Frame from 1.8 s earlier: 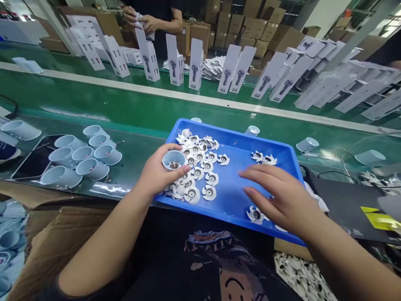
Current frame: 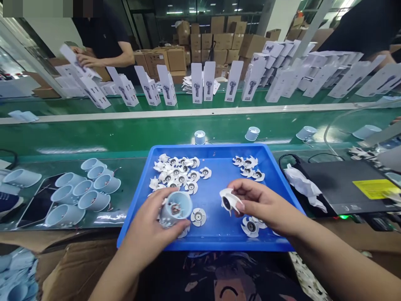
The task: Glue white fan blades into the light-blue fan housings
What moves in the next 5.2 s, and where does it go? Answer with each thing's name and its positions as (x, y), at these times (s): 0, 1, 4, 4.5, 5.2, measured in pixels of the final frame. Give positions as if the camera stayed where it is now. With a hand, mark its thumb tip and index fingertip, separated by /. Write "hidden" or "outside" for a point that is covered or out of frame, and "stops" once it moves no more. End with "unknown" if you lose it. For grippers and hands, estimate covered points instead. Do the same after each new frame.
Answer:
white glue dispenser: (360, 192) (360, 192) hidden hidden (375, 147)
light-blue fan housing: (175, 208) (194, 186) (194, 128) stops
light-blue fan housing: (92, 165) (92, 165) (269, 222) (245, 208) (175, 187)
white fan blade: (229, 201) (195, 187) hidden hidden hidden
left hand: (185, 215)/(176, 190) (196, 192)/(195, 171) (291, 236)/(282, 217) (255, 228)/(249, 183) (189, 188)/(181, 172)
right hand: (235, 207)/(228, 198) (206, 221)/(199, 195) unknown

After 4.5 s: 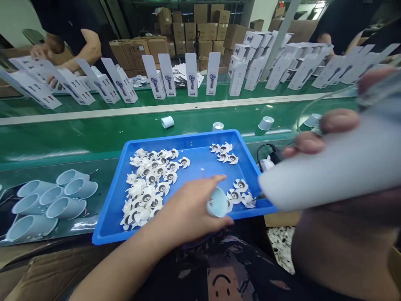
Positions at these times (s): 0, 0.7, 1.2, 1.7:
light-blue fan housing: (217, 201) (149, 187) (145, 181) (187, 201)
white fan blade: (249, 201) (249, 201) (234, 184) (195, 193)
left hand: (225, 219)/(221, 177) (164, 186)/(157, 171) (155, 187)/(144, 165) (187, 210)/(185, 183)

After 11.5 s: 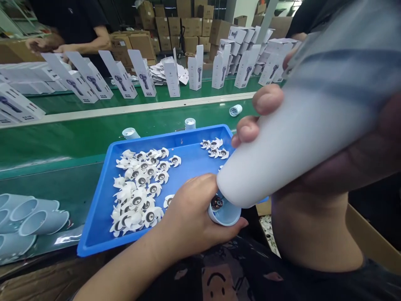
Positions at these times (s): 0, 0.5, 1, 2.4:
light-blue fan housing: (224, 209) (193, 194) (106, 188) (123, 220)
white fan blade: hidden (212, 201) (212, 201) (169, 186)
left hand: (240, 218)/(230, 200) (199, 204)/(194, 173) (131, 186)/(115, 172) (133, 236)/(142, 194)

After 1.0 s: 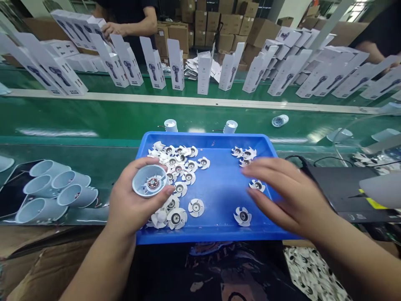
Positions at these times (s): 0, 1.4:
light-blue fan housing: (150, 180) (176, 227)
white fan blade: (242, 217) (202, 189)
left hand: (174, 183)/(158, 163) (191, 253)/(193, 199)
right hand: (230, 179)/(226, 166) (214, 203)/(208, 195)

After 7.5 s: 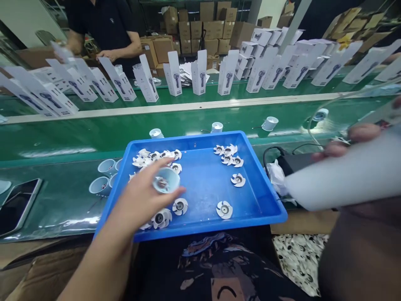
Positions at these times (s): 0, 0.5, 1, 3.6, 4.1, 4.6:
white glue dispenser: hidden (301, 163) hidden hidden hidden (342, 132)
light-blue fan housing: (165, 181) (124, 178) (132, 184) (135, 134) stops
light-blue fan housing: hidden hidden (102, 169) (104, 168) (139, 177) (234, 201)
left hand: (185, 187)/(176, 161) (148, 176)/(133, 161) (151, 185)/(131, 162) (109, 170)/(110, 165) unknown

